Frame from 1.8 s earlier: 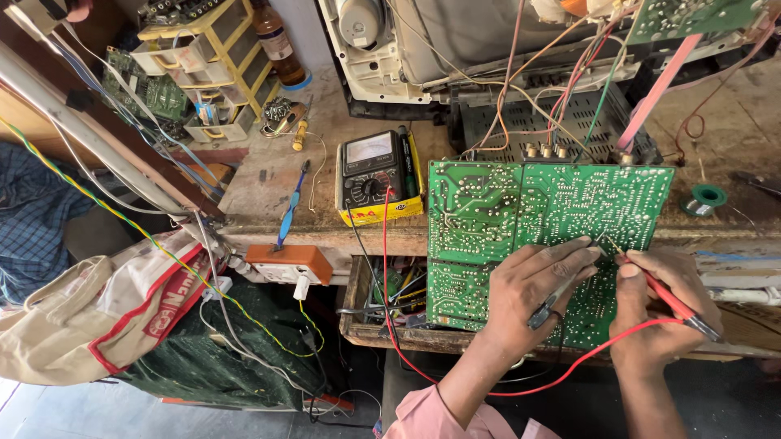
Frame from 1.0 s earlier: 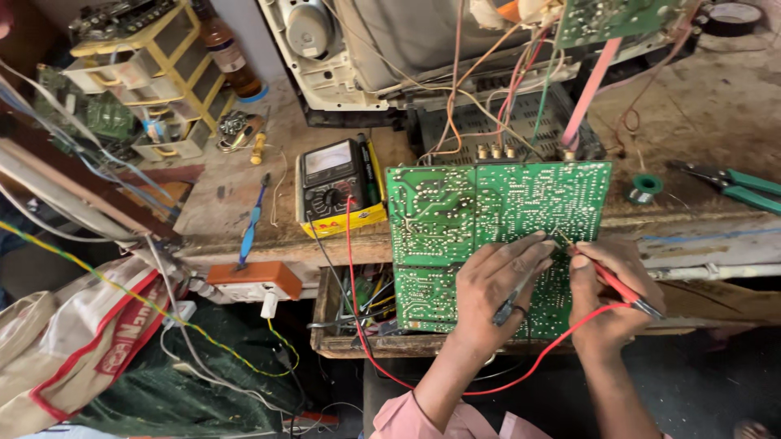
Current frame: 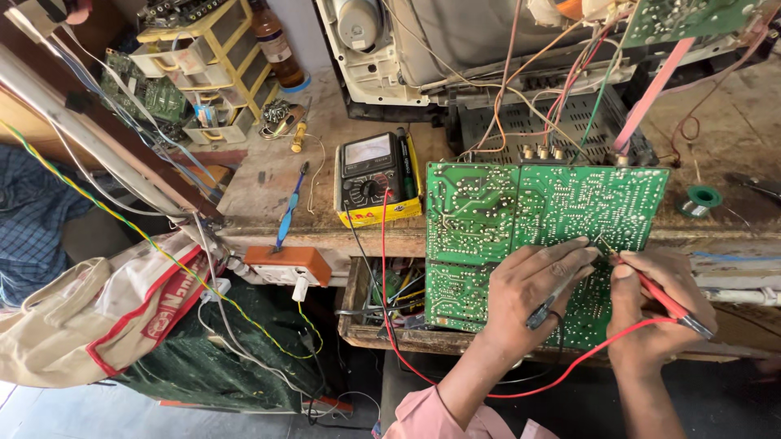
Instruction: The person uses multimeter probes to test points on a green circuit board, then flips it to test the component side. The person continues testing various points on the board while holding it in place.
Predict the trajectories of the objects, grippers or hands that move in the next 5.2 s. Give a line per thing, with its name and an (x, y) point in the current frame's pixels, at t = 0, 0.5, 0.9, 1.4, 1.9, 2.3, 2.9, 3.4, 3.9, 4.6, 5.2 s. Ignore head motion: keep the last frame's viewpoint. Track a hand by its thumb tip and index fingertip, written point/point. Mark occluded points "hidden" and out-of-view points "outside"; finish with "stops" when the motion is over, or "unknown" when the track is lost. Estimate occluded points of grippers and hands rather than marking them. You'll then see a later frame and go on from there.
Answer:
red multimeter probe: (661, 296) (661, 297) (663, 298) (662, 299) (664, 302) (649, 300) (641, 298) stops
black multimeter probe: (553, 296) (552, 298) (552, 299) (552, 299) (548, 301) (541, 303) (536, 301) stops
left hand: (585, 275)/(595, 248) (587, 274)/(596, 248) (585, 276)/(595, 249) (584, 275)/(594, 250) (581, 278)/(590, 254) (576, 278)/(582, 256) stops
right hand: (626, 261)/(625, 260) (624, 264)/(626, 256) (624, 260)/(625, 256) (622, 263)/(624, 257) (623, 264)/(625, 257) (614, 266)/(618, 255) (604, 267)/(612, 257) stops

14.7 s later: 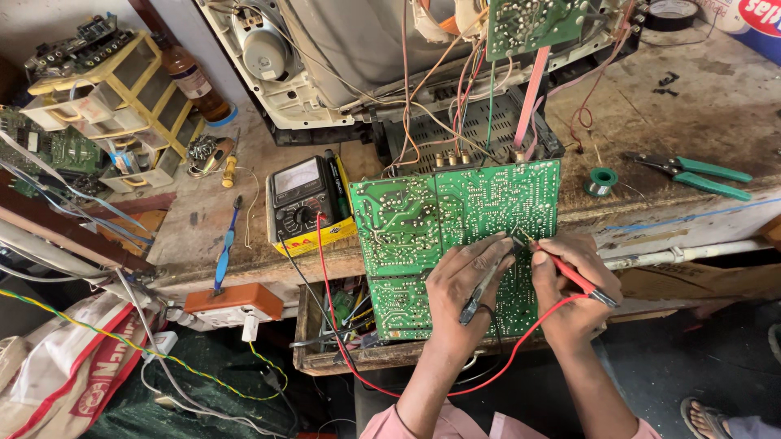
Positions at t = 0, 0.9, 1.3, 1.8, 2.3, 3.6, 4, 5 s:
red multimeter probe: (576, 277) (574, 273) (574, 279) (572, 279) (572, 279) (614, 298) (583, 311) (554, 360)
black multimeter probe: (480, 293) (482, 288) (480, 292) (479, 292) (479, 292) (335, 292) (333, 234) (283, 182)
left hand: (511, 263)/(508, 240) (511, 262)/(512, 239) (510, 263)/(510, 241) (509, 263)/(508, 240) (509, 263)/(508, 240) (355, 239)/(355, 209) (346, 192)/(344, 183) (313, 135)/(332, 133)
right hand: (539, 252)/(543, 244) (541, 250)/(544, 246) (540, 253)/(544, 245) (537, 254)/(541, 244) (535, 252)/(540, 245) (567, 274)/(581, 254) (540, 314)/(548, 277) (528, 360)/(526, 352)

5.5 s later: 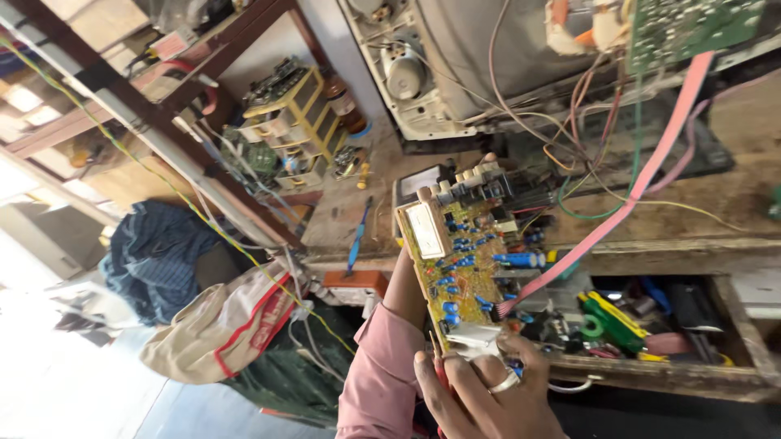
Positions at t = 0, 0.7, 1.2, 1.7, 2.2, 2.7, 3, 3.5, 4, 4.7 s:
green circuit board: (494, 280) (469, 267) stops
red multimeter probe: (442, 380) (376, 345) (428, 383) (447, 279) (446, 281) (447, 279) (448, 282) (449, 282) (449, 283) (440, 282)
black multimeter probe: (373, 222) (300, 283) (339, 263) (342, 255) (363, 222) (378, 218) (373, 213) stops
left hand: (488, 170)/(483, 169) (334, 262)/(341, 240) (386, 240)/(384, 227) (391, 238)/(383, 229) (406, 227)/(397, 217) (408, 233)/(390, 218) (407, 232)/(395, 217) (412, 232)/(397, 206) (408, 233)/(396, 212) (407, 232)/(400, 219)
right hand: (440, 384)/(427, 356) (370, 370)/(354, 322) (392, 361)/(385, 322) (433, 274)/(440, 262) (430, 275)/(437, 259) (431, 273)/(441, 260) (432, 273)/(439, 261) (431, 275)/(441, 263) (430, 274)/(440, 262) (431, 289)/(432, 257)

